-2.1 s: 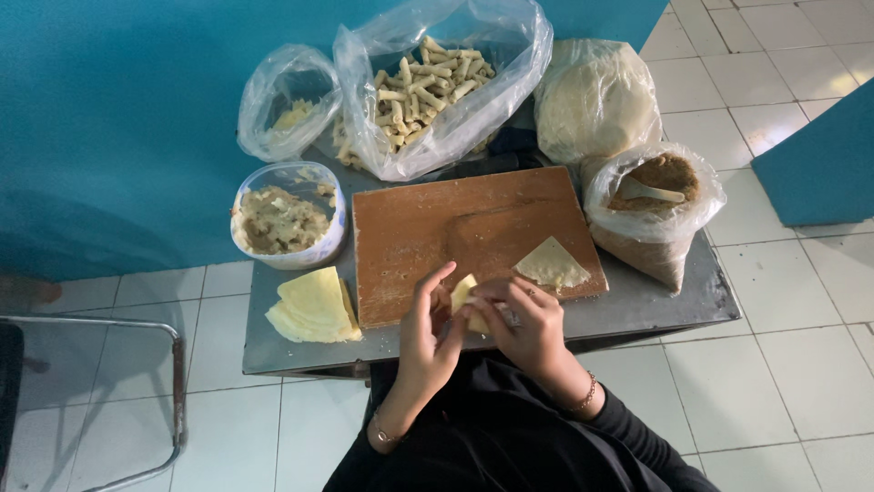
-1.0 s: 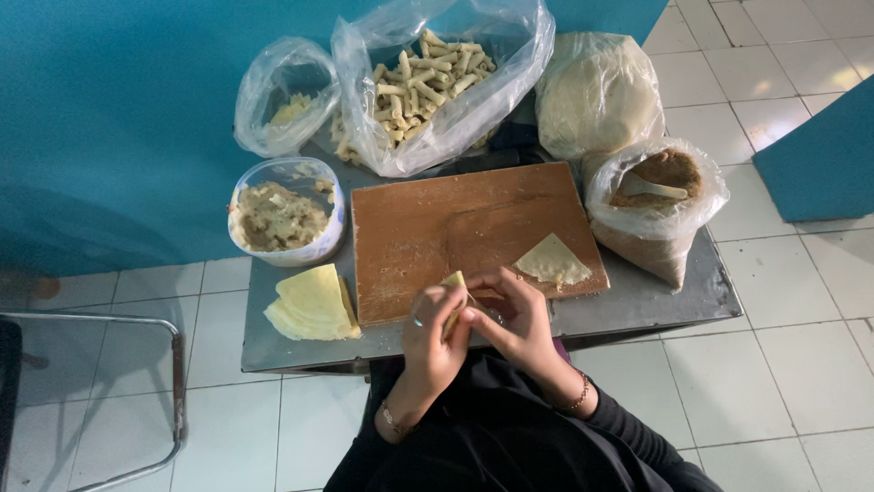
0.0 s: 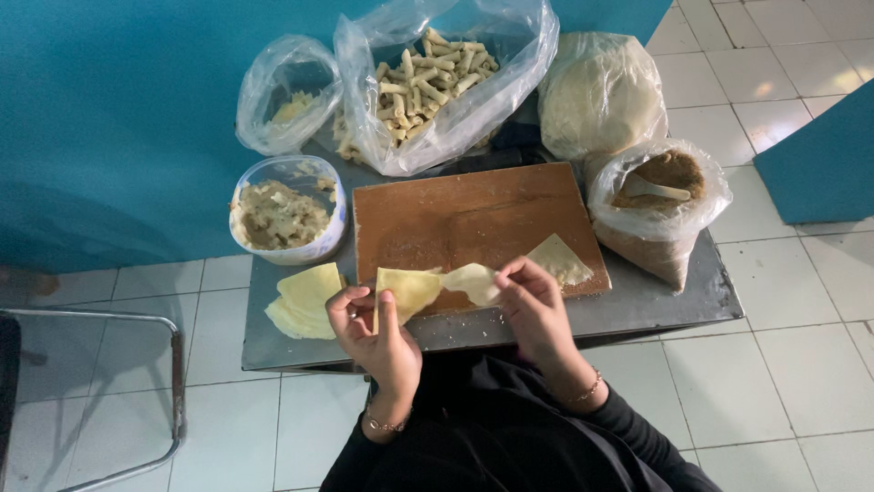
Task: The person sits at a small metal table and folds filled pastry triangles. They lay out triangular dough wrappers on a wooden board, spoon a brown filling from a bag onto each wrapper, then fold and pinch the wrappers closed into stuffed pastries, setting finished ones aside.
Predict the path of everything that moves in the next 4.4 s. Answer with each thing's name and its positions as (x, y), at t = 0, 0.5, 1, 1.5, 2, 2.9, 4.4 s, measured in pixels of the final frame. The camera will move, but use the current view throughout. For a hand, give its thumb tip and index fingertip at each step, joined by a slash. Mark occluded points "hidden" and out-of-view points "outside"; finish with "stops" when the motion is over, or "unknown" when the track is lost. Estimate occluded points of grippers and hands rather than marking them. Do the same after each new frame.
small stack of yellow dough wrappers: (403, 294) (399, 285) (404, 288) (398, 291) (400, 290) (471, 295) (464, 300)
thin triangular dough wrapper: (472, 283) (514, 253) (460, 272) (479, 273) stops
left hand: (387, 294)/(364, 292) (387, 283)/(361, 276) (392, 286)/(366, 276) (393, 285)/(366, 274) (395, 284)/(372, 272) (469, 327)/(445, 275) (470, 325)/(450, 293)
right hand: (504, 280)/(503, 280) (509, 256)/(527, 247) (443, 283)/(452, 233) (499, 269)/(508, 261) (507, 272)/(511, 263) (477, 316)/(489, 293) (483, 318)/(482, 308)

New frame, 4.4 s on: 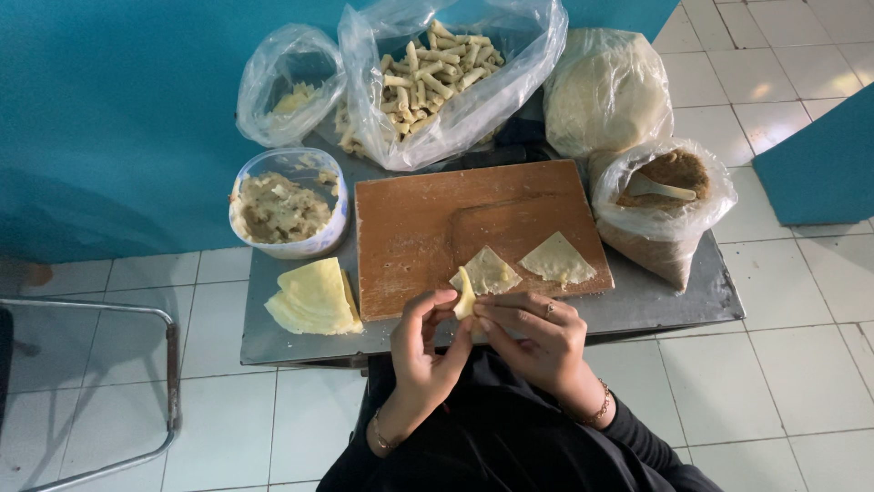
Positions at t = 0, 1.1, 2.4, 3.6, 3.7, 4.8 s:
small stack of yellow dough wrappers: (464, 297) (486, 330) (348, 304) (446, 321) (445, 327) (416, 328)
left hand: (469, 322)/(450, 290) (467, 331)/(440, 258) (328, 324)/(291, 295) (443, 314)/(422, 267) (439, 316)/(422, 265) (392, 329)/(384, 279)
right hand: (483, 315)/(483, 305) (501, 296)/(498, 293) (409, 292)/(408, 287) (464, 289)/(454, 291) (463, 287)/(451, 295) (490, 277)/(473, 273)

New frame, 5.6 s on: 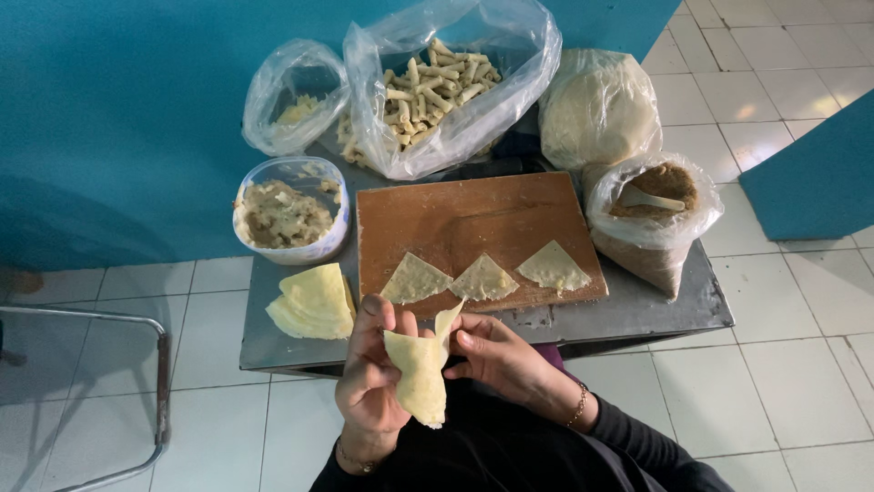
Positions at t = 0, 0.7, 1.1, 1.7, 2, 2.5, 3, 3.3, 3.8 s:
small stack of yellow dough wrappers: (418, 374) (418, 377) (399, 362) (402, 341) (415, 317) (450, 327) (465, 323) (470, 322) (458, 316)
thin triangular dough wrapper: (445, 325) (449, 341) (507, 282) (513, 212) stops
left hand: (391, 374)/(387, 320) (387, 378)/(384, 327) (370, 367)/(357, 319) (378, 349)/(368, 305) (413, 329)/(388, 287) (441, 327)/(415, 281) (476, 339)/(453, 330) (472, 334)/(463, 319) (469, 334)/(458, 328)
right hand: (464, 330)/(440, 330) (456, 343)/(430, 347) (521, 268)/(509, 268) (519, 231)/(514, 227) (510, 250)/(508, 232) (468, 327)/(464, 322) (483, 322)/(475, 319) (484, 318)/(476, 319) (479, 333)/(472, 331)

